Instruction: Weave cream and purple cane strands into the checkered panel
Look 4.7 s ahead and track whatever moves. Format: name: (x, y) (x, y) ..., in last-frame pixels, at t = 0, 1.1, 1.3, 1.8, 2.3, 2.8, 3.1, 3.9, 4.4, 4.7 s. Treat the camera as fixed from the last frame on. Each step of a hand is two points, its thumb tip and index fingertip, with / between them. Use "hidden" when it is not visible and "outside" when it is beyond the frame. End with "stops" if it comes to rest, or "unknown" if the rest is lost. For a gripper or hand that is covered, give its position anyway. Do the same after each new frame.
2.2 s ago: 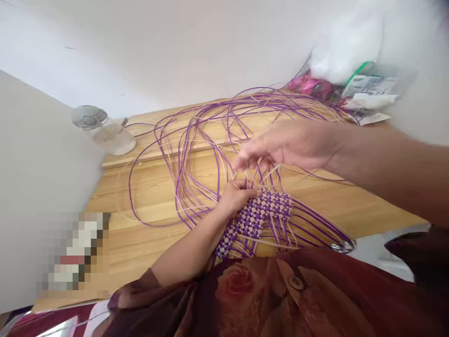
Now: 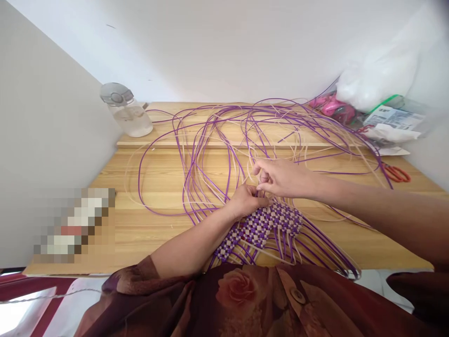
cream cane strand: (253, 168) (258, 168) (256, 180) (259, 184) (243, 187) (248, 181) (246, 181) (269, 198) (268, 198) (271, 204)
left hand: (276, 202)/(262, 204) (277, 202)/(270, 203) (278, 204)/(269, 202) (279, 205)/(270, 204) (278, 206)/(273, 196) (277, 198)/(270, 198) (274, 200)/(270, 196) (279, 201)/(267, 202) (274, 199)/(262, 209) (278, 201)/(271, 206)
right hand: (262, 186)/(255, 179) (250, 151)/(258, 153) (271, 191)/(266, 199) (274, 191)/(266, 197) (264, 193)/(265, 197) (263, 191)/(262, 194) (260, 188)/(255, 193) (274, 199)/(274, 200) (272, 198)/(273, 201) (275, 214)/(275, 213)

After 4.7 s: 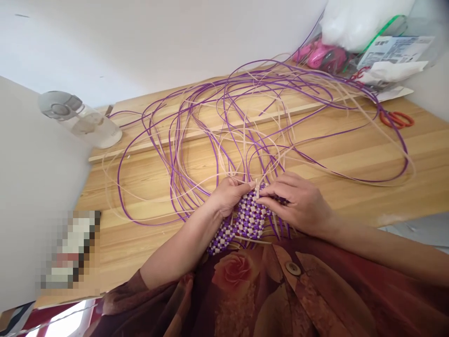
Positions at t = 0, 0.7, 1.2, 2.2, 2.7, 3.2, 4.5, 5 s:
cream cane strand: (257, 190) (263, 203) (262, 197) (273, 149) (263, 170) (261, 174) (259, 124) (266, 135)
left hand: (263, 186)/(259, 191) (264, 185)/(258, 189) (262, 189)/(257, 195) (265, 185)/(260, 184) (250, 167)/(257, 185) (263, 183)/(260, 186) (257, 178)/(255, 191) (255, 179)/(252, 190)
right hand: (263, 200)/(263, 199) (268, 212)/(271, 217) (260, 204)/(266, 214) (283, 119)/(287, 120) (264, 168)/(272, 176) (264, 179)/(260, 180) (247, 137)/(247, 141) unknown

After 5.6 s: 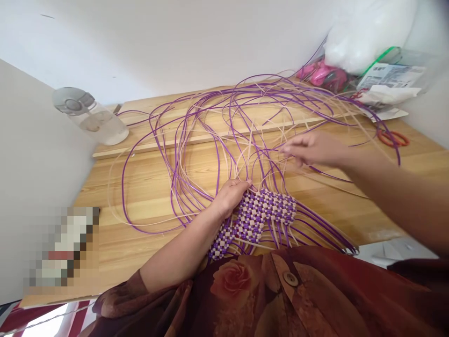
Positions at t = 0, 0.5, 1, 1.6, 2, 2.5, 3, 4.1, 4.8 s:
cream cane strand: (275, 154) (258, 185) (262, 156) (243, 156) (243, 152) hidden hidden hidden hidden
purple cane strand: hidden hidden hidden hidden hidden (258, 173) (264, 201) (251, 167) (250, 177)
left hand: (253, 181)/(257, 192) (259, 199)/(254, 201) (261, 200)/(254, 198) (263, 200)/(252, 195) (261, 200)/(253, 195) (262, 198)/(257, 197) (263, 194)/(253, 200) (264, 197)/(255, 196) (266, 199)/(257, 196)
right hand: (285, 144)/(284, 149) (264, 188)/(257, 187) (261, 183)/(254, 182) (262, 175)/(254, 171) (262, 178)/(251, 176) (266, 175)/(261, 174) (258, 197)/(250, 198) (255, 178)/(247, 184) (255, 177)/(259, 181)

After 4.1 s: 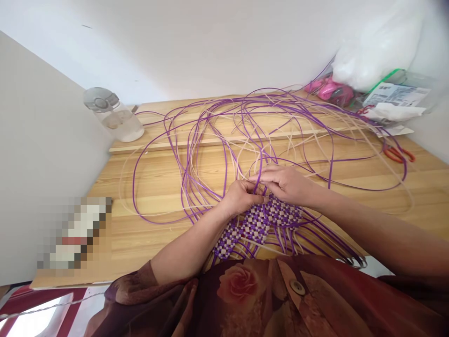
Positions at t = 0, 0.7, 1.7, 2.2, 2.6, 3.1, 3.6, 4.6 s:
purple cane strand: (260, 170) (258, 180) (265, 192) (270, 193) (266, 193) (267, 192) (267, 191) (279, 182)
right hand: (265, 181)/(256, 186) (264, 181)/(267, 185) (270, 200)/(275, 207) (278, 204)/(283, 211) (276, 223)/(277, 215) (291, 207)/(282, 205) (279, 197)/(279, 203) (287, 206)/(285, 209)

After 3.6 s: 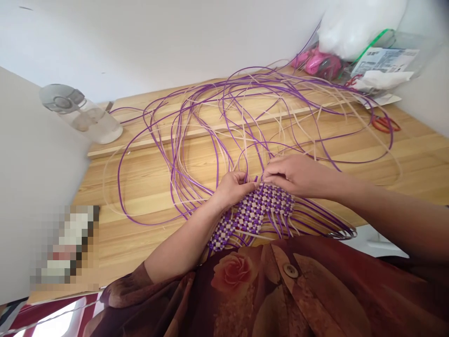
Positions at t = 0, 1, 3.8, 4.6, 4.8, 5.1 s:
purple cane strand: (257, 178) (267, 168) (245, 161) (240, 171) (254, 179) (253, 183)
left hand: (263, 185)/(255, 188) (265, 184)/(254, 185) (264, 183)/(257, 182) (259, 179)/(254, 176) (258, 179)/(250, 185) (258, 180)/(249, 185)
right hand: (267, 183)/(269, 189) (274, 191)/(273, 195) (244, 165)/(250, 165) (232, 164)/(240, 171) (249, 181)/(260, 187) (256, 191)/(253, 189)

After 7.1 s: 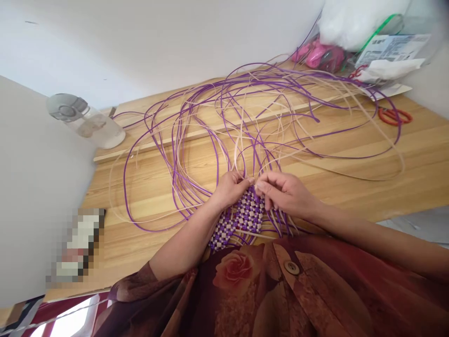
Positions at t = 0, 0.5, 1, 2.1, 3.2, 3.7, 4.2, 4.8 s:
purple cane strand: (258, 187) (267, 156) (256, 166) (254, 157) (254, 157) (258, 163) (268, 158) (255, 164)
left hand: (257, 179)/(249, 190) (261, 181)/(251, 188) (264, 190)/(256, 193) (265, 185)/(258, 185) (264, 182)/(255, 185) (263, 181)/(255, 183) stops
right hand: (256, 183)/(260, 190) (267, 135)/(273, 142) (261, 173)/(256, 176) (270, 181)/(258, 180) unknown

